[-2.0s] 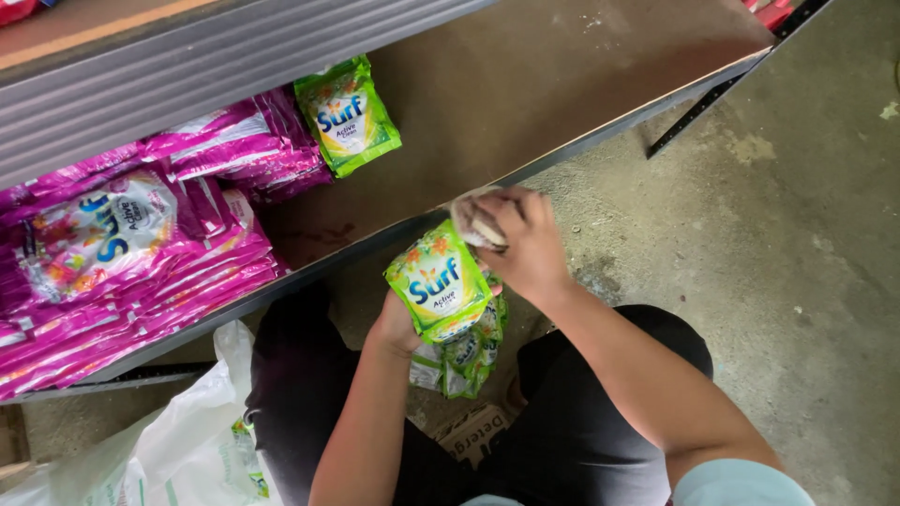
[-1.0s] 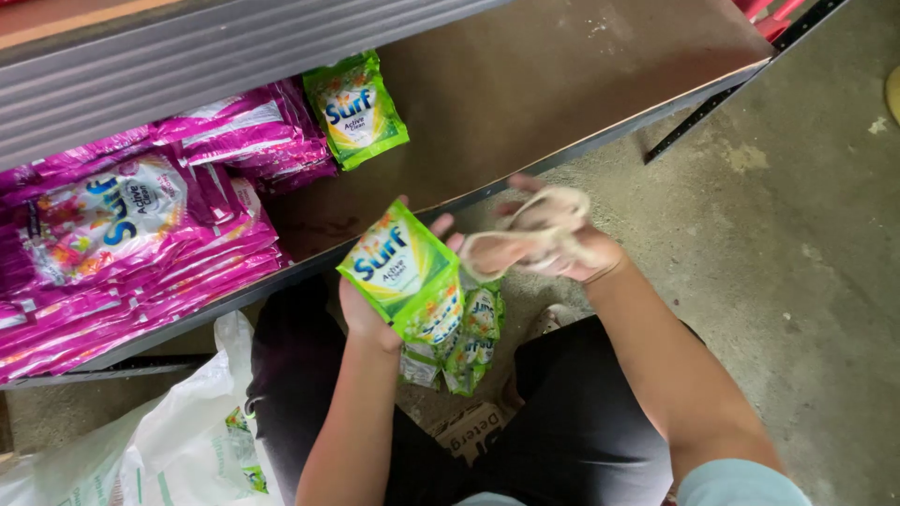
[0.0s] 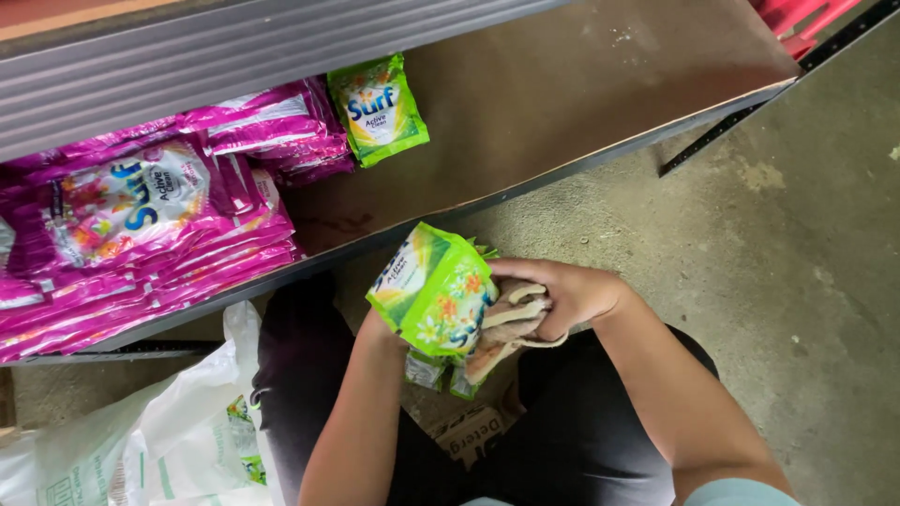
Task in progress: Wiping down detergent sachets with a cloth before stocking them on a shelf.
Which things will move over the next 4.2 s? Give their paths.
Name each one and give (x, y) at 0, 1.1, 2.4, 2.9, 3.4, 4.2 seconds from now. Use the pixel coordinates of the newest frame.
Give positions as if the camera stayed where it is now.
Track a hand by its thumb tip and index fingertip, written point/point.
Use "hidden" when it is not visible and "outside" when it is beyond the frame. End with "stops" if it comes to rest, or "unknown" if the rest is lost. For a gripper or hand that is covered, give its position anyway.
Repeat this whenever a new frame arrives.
strip of green Surf detergent sachets: (433, 291) (433, 249) (425, 252) (434, 269) (416, 264) (411, 257)
beige wiping cloth: (508, 323) (450, 295) (458, 279) (545, 211) (463, 250) (460, 276)
left hand: (394, 234)/(426, 207) (429, 235)/(462, 208) (419, 247)/(454, 217) (409, 245)/(446, 215) (421, 252)/(460, 221) (406, 230)/(448, 206)
right hand: (547, 338)/(483, 275) (433, 308)/(428, 267) (443, 305)/(438, 275) (526, 222)/(553, 182) (448, 281)/(451, 236) (448, 313)/(450, 274)

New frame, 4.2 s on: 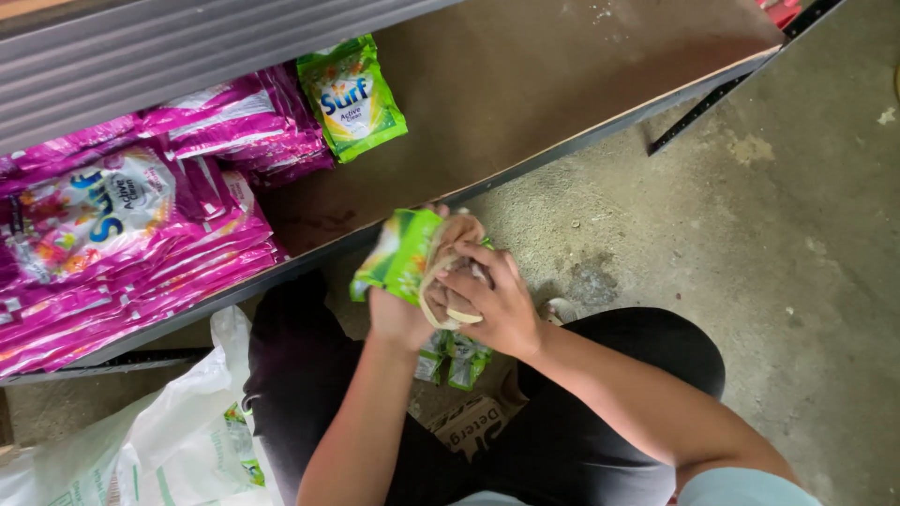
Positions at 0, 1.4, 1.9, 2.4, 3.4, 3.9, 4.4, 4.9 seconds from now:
strip of green Surf detergent sachets: (399, 257) (393, 268) (399, 276) (425, 275) (421, 268) (393, 254) stops
beige wiping cloth: (450, 274) (572, 257) (491, 324) (479, 314) (474, 242) (437, 258) (440, 250) (453, 254)
left hand: (393, 231)/(434, 204) (340, 230)/(378, 194) (360, 234)/(398, 201) (403, 249)/(436, 220) (390, 237)/(431, 202) (383, 243)/(414, 201) (396, 256)/(418, 209) (379, 257)/(393, 204)
right hand: (440, 312)/(440, 273) (645, 256)/(531, 185) (506, 340)/(467, 294) (495, 333)/(459, 273) (471, 276)/(471, 227) (437, 304)/(429, 276) (425, 298)/(432, 255) (433, 295)/(448, 237)

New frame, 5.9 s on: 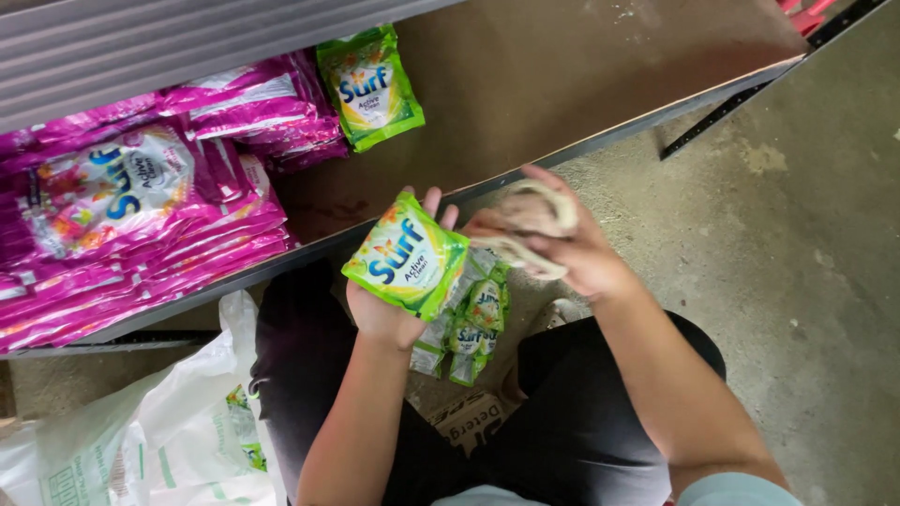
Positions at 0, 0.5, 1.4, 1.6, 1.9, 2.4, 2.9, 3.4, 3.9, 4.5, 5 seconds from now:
strip of green Surf detergent sachets: (406, 257) (425, 277) (400, 269) (394, 275) (385, 276) (387, 268) (403, 265) (453, 260) (462, 253) (447, 246) (436, 243)
beige wiping cloth: (525, 226) (499, 341) (430, 364) (426, 364) (425, 347) (499, 343) (478, 310) (529, 265) (552, 250) (505, 236) (490, 251)
left hand: (377, 238)/(405, 191) (437, 255)/(458, 212) (389, 249)/(409, 206) (390, 253)/(411, 210) (382, 254)/(404, 205) (360, 235)/(382, 189) (376, 234)/(406, 195) (420, 249)/(439, 221) (460, 290)/(466, 264) (459, 278)/(477, 284) (460, 285)/(475, 279)
right hand: (529, 245)/(528, 164) (518, 350)/(458, 295) (449, 382)/(408, 314) (447, 371)/(407, 314) (444, 355)/(412, 316) (518, 358)/(455, 317) (511, 321)/(450, 232) (540, 271)/(521, 181) (562, 273)/(529, 196) (488, 246)/(507, 204) (477, 265)/(487, 215)

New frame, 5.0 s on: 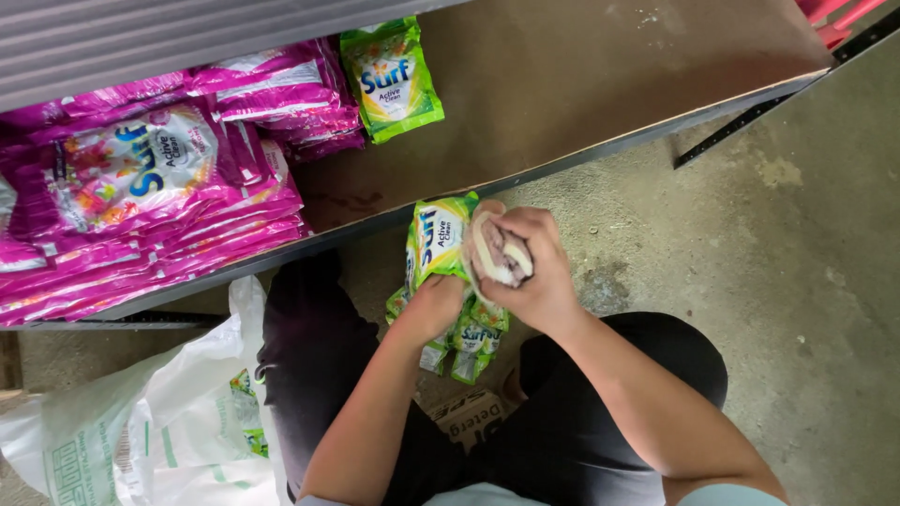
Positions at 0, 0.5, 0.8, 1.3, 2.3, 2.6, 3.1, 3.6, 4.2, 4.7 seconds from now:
strip of green Surf detergent sachets: (440, 242) (443, 242) (451, 251) (452, 262) (425, 239) (431, 247) (439, 239) (429, 252) (439, 267) (428, 260)
beige wiping cloth: (495, 253) (516, 234) (533, 228) (499, 241) (469, 270) (468, 254) (465, 258) (500, 262) (491, 253) (509, 246)
left hand: (462, 285)/(477, 280) (468, 277)/(477, 265) (462, 267)/(479, 288) (450, 242)/(490, 251) (395, 226)/(447, 198) (402, 231)/(449, 202) (401, 230)/(450, 209) (388, 230)/(443, 201) (400, 232)/(455, 203) (377, 231)/(434, 200)
right hand: (481, 267)/(494, 216) (501, 248)/(528, 200) (500, 245)/(541, 208) (480, 255)/(495, 226) (449, 287)/(462, 287) (459, 274)/(466, 240) (458, 289)/(459, 253) (488, 282)/(498, 233) (484, 280)/(491, 226) (504, 276)/(502, 213)

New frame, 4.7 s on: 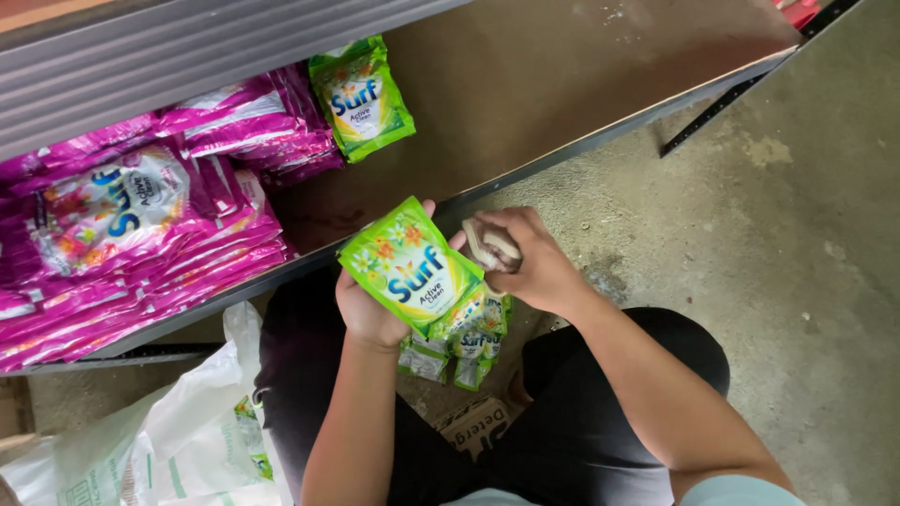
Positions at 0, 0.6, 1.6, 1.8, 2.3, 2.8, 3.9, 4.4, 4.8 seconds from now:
strip of green Surf detergent sachets: (411, 266) (423, 269) (425, 272) (417, 273) (409, 268) (417, 272) (423, 261) (424, 265) (443, 273)
beige wiping cloth: (491, 245) (536, 212) (506, 234) (490, 239) (489, 251) (512, 231) (563, 201) (511, 330) (516, 337)
left hand: (357, 242)/(411, 207) (373, 247)/(435, 210) (363, 256)/(427, 212) (360, 253)/(419, 210) (358, 252)/(416, 210) (362, 248)/(423, 209) (392, 245)/(420, 232) (370, 242)/(437, 220) (399, 269)/(438, 223)
right hand: (490, 275)/(481, 213) (548, 208)/(537, 181) (492, 268)/(520, 192) (491, 270)/(494, 197) (485, 278)/(488, 202) (504, 260)/(516, 189) (571, 210)/(575, 162) (540, 340)/(485, 266) (555, 350)/(483, 301)

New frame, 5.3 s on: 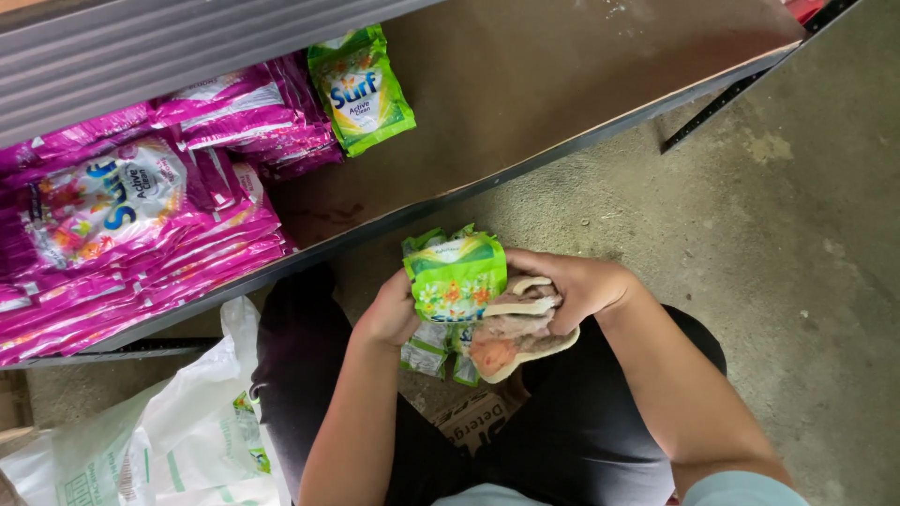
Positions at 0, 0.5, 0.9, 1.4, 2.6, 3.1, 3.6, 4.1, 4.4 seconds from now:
strip of green Surf detergent sachets: (454, 277) (460, 283) (457, 273) (414, 269) (450, 269) (444, 262) (456, 298) (442, 281) (444, 283)
beige wiping cloth: (516, 327) (524, 315) (531, 303) (454, 269) (510, 215) (573, 190) (500, 270) (473, 254) (467, 249)
left hand: (401, 271)/(433, 263) (427, 321)/(472, 285) (418, 297)/(458, 269) (452, 330)/(458, 286) (480, 366)/(476, 274) (458, 360)/(466, 264) (418, 284)/(448, 322) (356, 272)/(467, 234) (363, 268)/(467, 233)
right hand: (560, 332)/(489, 272) (563, 328)/(499, 270) (566, 317)/(498, 241) (442, 308)/(442, 249) (499, 241)/(509, 186) (565, 204)/(594, 148) (488, 309)/(482, 255) (466, 270)/(469, 233) (444, 261)/(449, 263)

